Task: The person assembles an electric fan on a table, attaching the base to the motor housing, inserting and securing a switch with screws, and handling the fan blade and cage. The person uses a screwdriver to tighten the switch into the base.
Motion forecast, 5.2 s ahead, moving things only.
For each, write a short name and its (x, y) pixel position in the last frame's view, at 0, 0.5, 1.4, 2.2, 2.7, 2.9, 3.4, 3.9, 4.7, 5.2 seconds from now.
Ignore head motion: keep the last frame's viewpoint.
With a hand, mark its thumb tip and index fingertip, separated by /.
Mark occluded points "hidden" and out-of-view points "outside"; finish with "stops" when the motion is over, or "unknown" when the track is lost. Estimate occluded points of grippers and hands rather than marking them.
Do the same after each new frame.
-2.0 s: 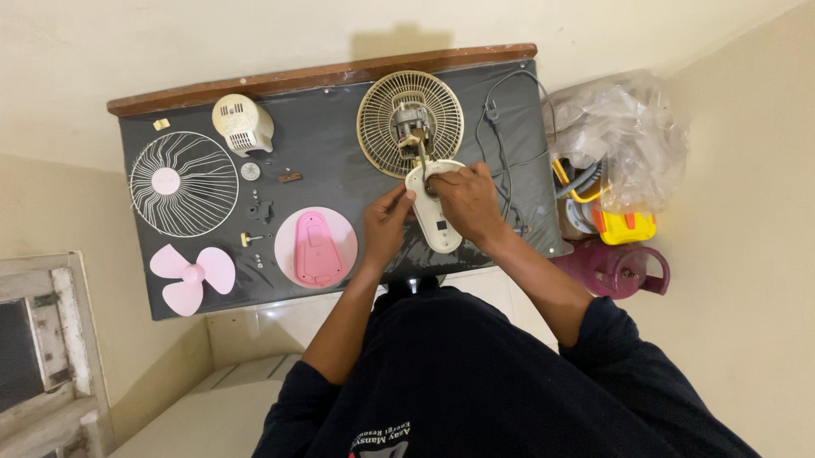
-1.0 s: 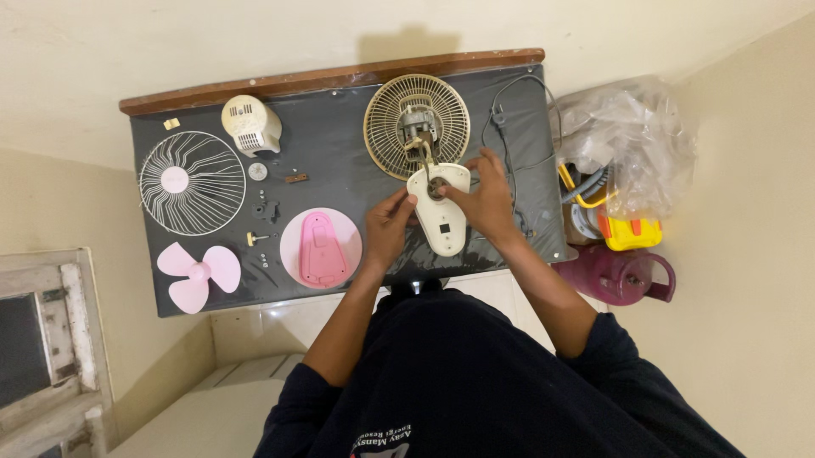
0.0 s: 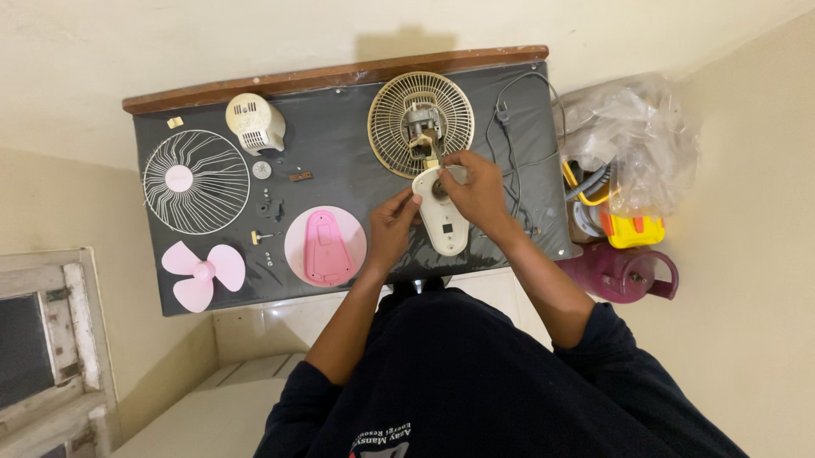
white plastic fan base: (443, 211) (436, 207) (435, 204) (436, 208) (439, 211) (439, 211) (447, 230) (449, 217) (450, 206) (447, 199)
left hand: (419, 197)/(420, 184) (409, 190)/(413, 179) (409, 191)/(412, 180) (407, 202)/(408, 190) (407, 214)/(399, 199) (409, 219)/(398, 200) (419, 217)/(417, 211) (419, 195)/(418, 191) (415, 187)/(415, 180) (413, 175)/(413, 169)
right hand: (438, 172)/(444, 163) (434, 163)/(435, 155) (460, 180)/(457, 170) (471, 189)/(460, 188) (482, 197)/(470, 197) (485, 198)/(473, 197) (478, 210)/(469, 203) (478, 186)/(468, 182) (479, 172)/(473, 164) (475, 162)/(466, 158)

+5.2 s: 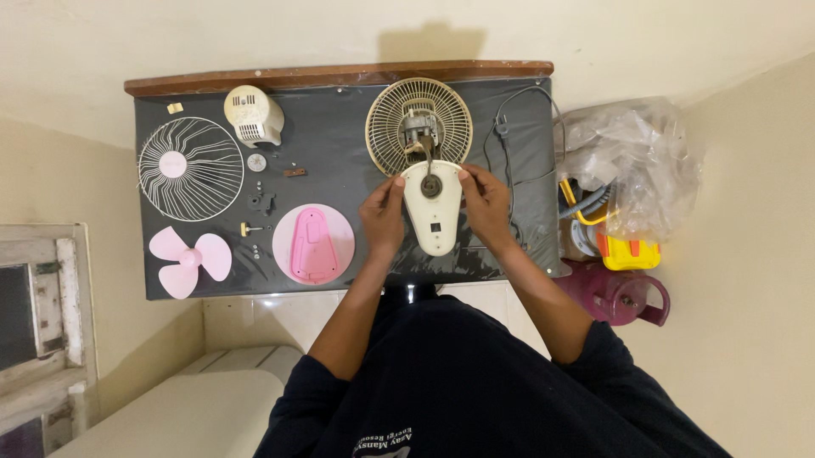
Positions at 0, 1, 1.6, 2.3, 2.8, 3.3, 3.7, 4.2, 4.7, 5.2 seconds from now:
small brown switch: (295, 172) (295, 172) (295, 172) (295, 172) (295, 172) (292, 168) (297, 169) (290, 173) (305, 196) (346, 197)
left hand: (399, 181)/(401, 175) (387, 228)/(378, 210) (340, 260)/(333, 239) (275, 264)/(266, 244) (243, 204)/(234, 188) (246, 170)/(246, 163) (253, 166)/(253, 165) (235, 173)/(237, 167) (247, 201)/(253, 191) (292, 201)/(301, 194)
right hand: (461, 174)/(453, 168) (479, 202)/(473, 192) (424, 252)/(430, 234) (322, 260)/(324, 243) (278, 201)/(277, 187) (263, 169)/(260, 158) (263, 164)/(260, 157) (249, 171)/(248, 165) (249, 203)/(250, 193) (306, 217)/(308, 206)

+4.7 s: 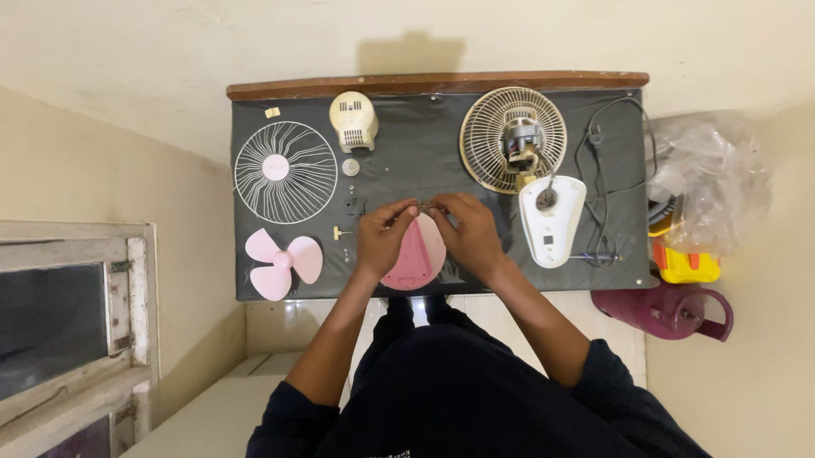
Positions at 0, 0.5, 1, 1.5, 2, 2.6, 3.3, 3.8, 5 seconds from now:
small brown switch: (424, 207) (469, 210) (499, 224) (547, 222) (561, 222) (561, 224) (563, 230) (563, 230) (551, 234)
left hand: (415, 211)/(415, 201) (476, 213)/(477, 206) (517, 223)/(518, 221) (591, 227)/(590, 224) (618, 226)/(617, 226) (617, 228)/(616, 223) (613, 236)/(609, 223) (561, 252)/(538, 224) (561, 246)/(544, 212)
right hand: (431, 213)/(435, 203) (495, 229)/(496, 218) (533, 243)/(536, 236) (600, 244)/(594, 236) (620, 242)/(610, 235) (622, 239)/(611, 232) (622, 238)/(611, 234) (619, 240)/(608, 235) (593, 248)/(589, 238)

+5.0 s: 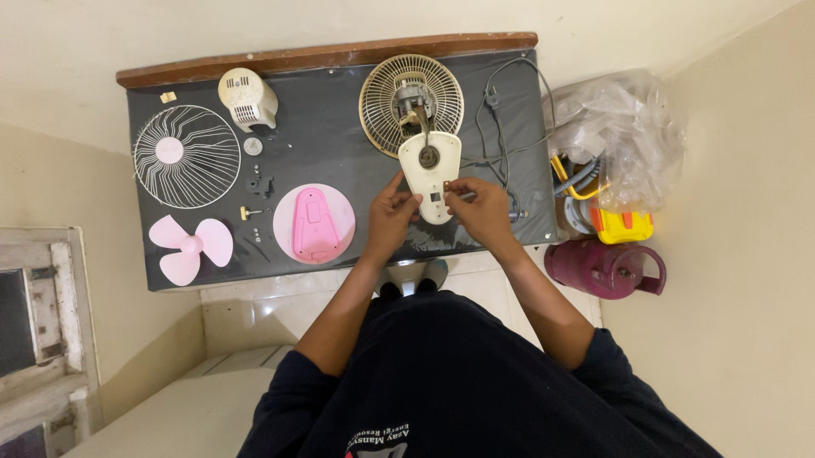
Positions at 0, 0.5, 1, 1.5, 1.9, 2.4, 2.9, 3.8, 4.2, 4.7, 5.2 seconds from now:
right hand: (447, 195)/(446, 187) (437, 192)/(442, 180) (433, 194)/(435, 185) (432, 194)/(434, 186) (434, 195)/(436, 184) (440, 190)/(441, 177) (435, 191)/(436, 181) (435, 196)/(438, 181) (460, 176)/(466, 162) (465, 181)/(475, 167) (468, 184)/(479, 168)

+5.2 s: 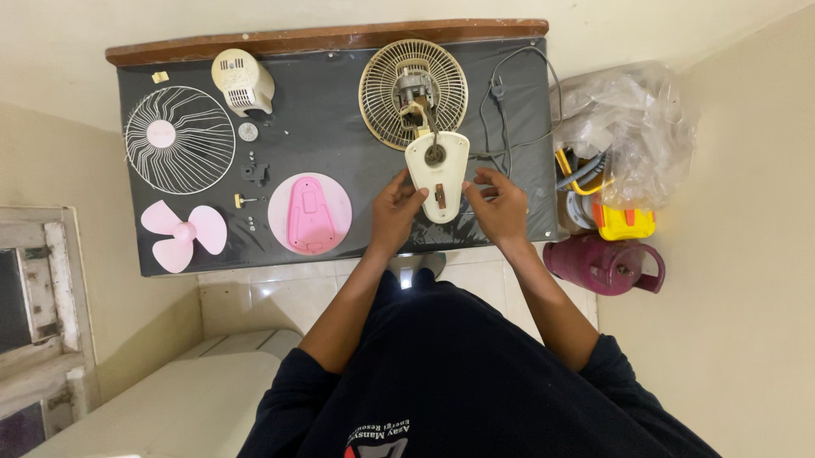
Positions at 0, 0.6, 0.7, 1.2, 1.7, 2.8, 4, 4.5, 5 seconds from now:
left hand: (425, 191)/(413, 166) (428, 194)/(419, 171) (427, 195)/(420, 172) (421, 189)/(415, 171) (422, 182)/(418, 167) (418, 183)/(410, 171) (418, 199)/(409, 188) (408, 205)/(400, 189) (381, 214)/(368, 195)
right hand: (466, 185)/(478, 169) (466, 190)/(464, 179) (465, 191)/(464, 181) (461, 186)/(460, 177) (463, 180)/(461, 173) (462, 183)/(456, 182) (463, 196)/(459, 199) (468, 200)/(468, 193) (454, 199)/(461, 183)

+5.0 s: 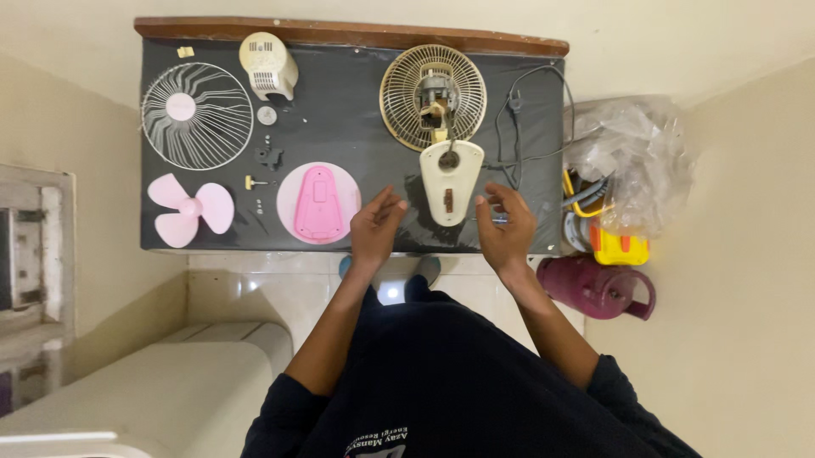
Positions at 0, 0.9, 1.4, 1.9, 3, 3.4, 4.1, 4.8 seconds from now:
small silver screw: (287, 109) (287, 109) (287, 109) hidden (311, 158) (314, 160) (319, 167) (337, 174)
left hand: (402, 206)/(391, 187) (277, 173)/(272, 157) (279, 122)/(276, 112) (290, 111)/(289, 113) (258, 153)/(267, 145) (268, 159)/(276, 148) (279, 174)/(285, 159) (295, 177)/(303, 169)
right hand: (479, 198)/(488, 184) (317, 171)/(321, 152) (306, 134)/(307, 119) (309, 130)/(312, 116) (297, 151)/(301, 133) (306, 162)/(311, 144) (313, 177)/(314, 160) (305, 184)/(305, 175)

